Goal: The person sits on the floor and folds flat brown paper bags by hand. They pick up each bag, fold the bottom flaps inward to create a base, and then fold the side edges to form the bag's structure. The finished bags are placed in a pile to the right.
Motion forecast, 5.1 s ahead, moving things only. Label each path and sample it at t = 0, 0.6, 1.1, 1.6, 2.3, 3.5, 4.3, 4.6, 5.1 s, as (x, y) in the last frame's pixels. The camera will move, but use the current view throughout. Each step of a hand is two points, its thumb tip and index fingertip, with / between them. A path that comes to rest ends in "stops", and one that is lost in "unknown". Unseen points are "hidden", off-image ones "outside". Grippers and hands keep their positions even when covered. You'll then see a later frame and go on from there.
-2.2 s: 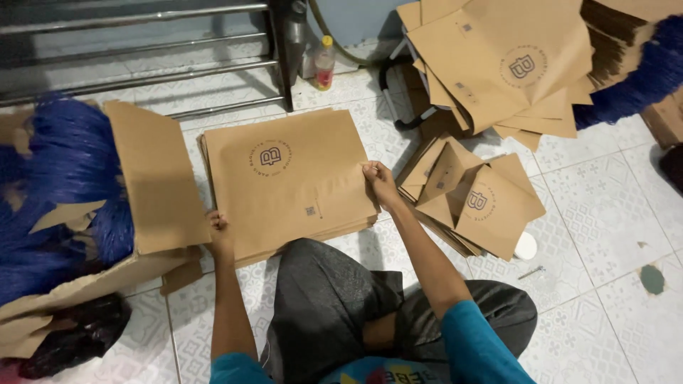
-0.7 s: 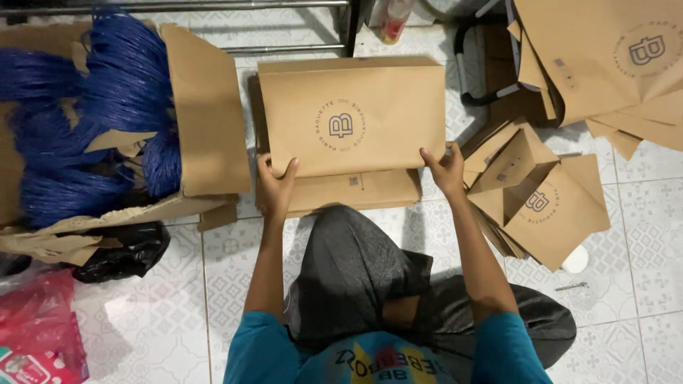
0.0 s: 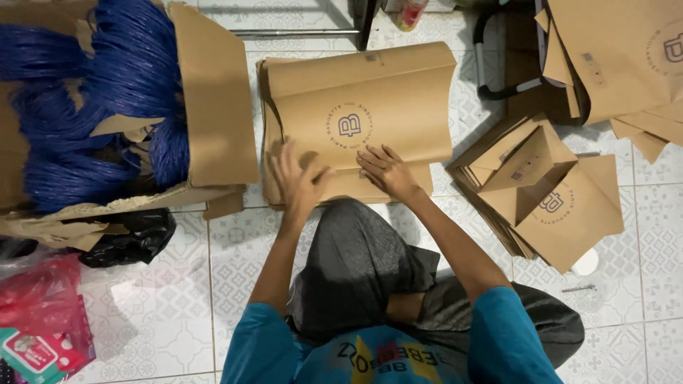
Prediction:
brown paper bag with printed logo: (361, 115) (367, 139) (390, 189) (445, 252) (456, 283) (500, 309) (497, 298) (488, 295) (455, 277)
left hand: (334, 168)/(320, 158) (348, 184)/(358, 184) (373, 227)/(381, 227) (442, 286)/(446, 285) (432, 289)/(433, 286) (417, 313)/(411, 304) (453, 346)/(456, 356) (431, 343)/(441, 349) (437, 341)/(449, 329)
right hand: (358, 171)/(355, 162) (359, 188)/(360, 182) (454, 231)/(447, 229) (455, 288)/(455, 289) (554, 330)/(564, 339) (475, 332)/(479, 322) (466, 355)/(462, 344) (453, 355)/(449, 343) (502, 310)/(497, 304)

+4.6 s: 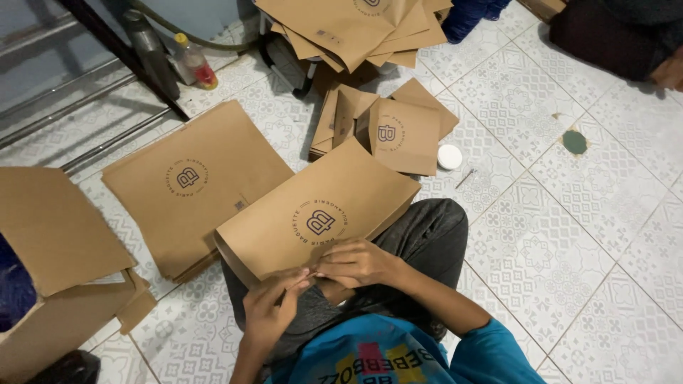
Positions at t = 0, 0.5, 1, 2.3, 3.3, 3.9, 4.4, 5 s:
brown paper bag with printed logo: (317, 215) (298, 222) (292, 229) (311, 226) (347, 176) (289, 180) (258, 257) (262, 263)
left hand: (302, 278)/(307, 276) (306, 274)/(297, 257) (330, 256)/(335, 256) (331, 256)/(335, 262) (304, 248)/(286, 245) (264, 234)/(250, 223) (169, 281)/(163, 284) (247, 296)/(228, 288)
right hand: (325, 276)/(317, 269) (363, 224)/(356, 222) (362, 237)/(357, 223) (388, 235)/(395, 237) (437, 186)/(450, 189) (266, 280)/(257, 271) (256, 216)/(253, 187) (279, 200)/(281, 201)

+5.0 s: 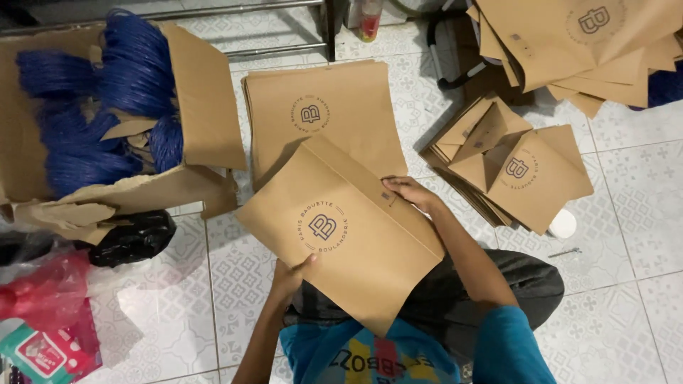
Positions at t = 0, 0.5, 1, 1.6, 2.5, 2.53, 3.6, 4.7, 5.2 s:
brown paper bag with printed logo: (339, 229) (446, 141) (463, 226) (441, 233) (446, 218) (445, 217) (458, 187) (451, 201) (455, 202)
left hand: (322, 255)/(304, 235) (346, 203)/(314, 188) (452, 234)/(451, 216) (436, 230)/(444, 233) (374, 172)/(371, 170) (376, 173)/(374, 172) (371, 209)/(383, 185) (402, 202)/(385, 193) (404, 214)/(406, 200)
right hand: (380, 181)/(378, 182) (505, 166)/(517, 155) (469, 242)/(470, 242) (485, 253)/(483, 252) (556, 245)/(556, 240) (553, 244)/(554, 236) (523, 203)/(540, 189) (490, 209)/(493, 206) (497, 208)/(498, 201)

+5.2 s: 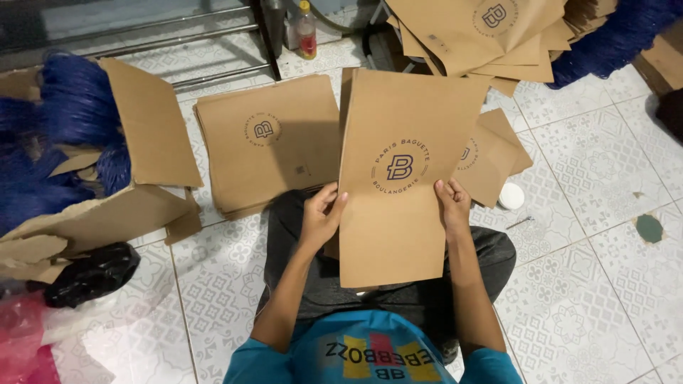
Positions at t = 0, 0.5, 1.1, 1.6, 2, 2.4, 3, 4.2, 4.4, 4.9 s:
brown paper bag with printed logo: (399, 179) (380, 213) (340, 217) (293, 123) (284, 121) (296, 144) (323, 150) (330, 212) (330, 209) (320, 220)
left hand: (350, 195)/(351, 182) (344, 218)/(330, 203) (291, 247)/(279, 219) (255, 144)/(251, 140) (251, 140)/(240, 137) (219, 151)/(217, 136) (371, 247)/(347, 238) (311, 253)/(299, 230) (309, 246)/(303, 229) (332, 256)/(308, 227)
right hand: (440, 180)/(441, 175) (401, 220)/(416, 199) (371, 226)/(386, 207) (324, 120)/(332, 108) (315, 128)/(323, 118) (342, 131)/(340, 118) (389, 157)/(392, 142) (357, 187)/(357, 179) (359, 189)/(360, 182) (326, 208)/(330, 208)

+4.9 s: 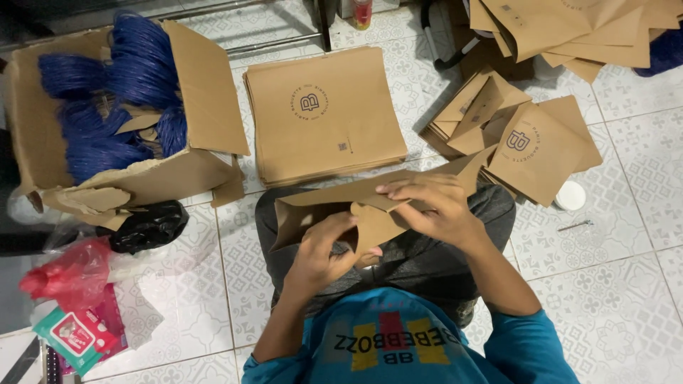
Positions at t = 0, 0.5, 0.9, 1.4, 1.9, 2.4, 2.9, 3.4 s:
brown paper bag with printed logo: (374, 208) (366, 209) (357, 202) (353, 203) (357, 203) (355, 204) (355, 206) (365, 198)
left hand: (380, 245)/(360, 214) (379, 240)/(345, 219) (399, 244)/(369, 242) (354, 232)/(356, 225) (359, 225)/(364, 224) (319, 203)/(318, 197) (327, 207)/(325, 201) (340, 206)/(329, 182)
right hand: (382, 197)/(386, 198) (380, 211)/(385, 206) (374, 227)/(366, 216) (392, 221)/(378, 216) (397, 224)/(384, 216) (398, 192)/(402, 191) (398, 187)/(400, 187) (402, 182)/(399, 174)

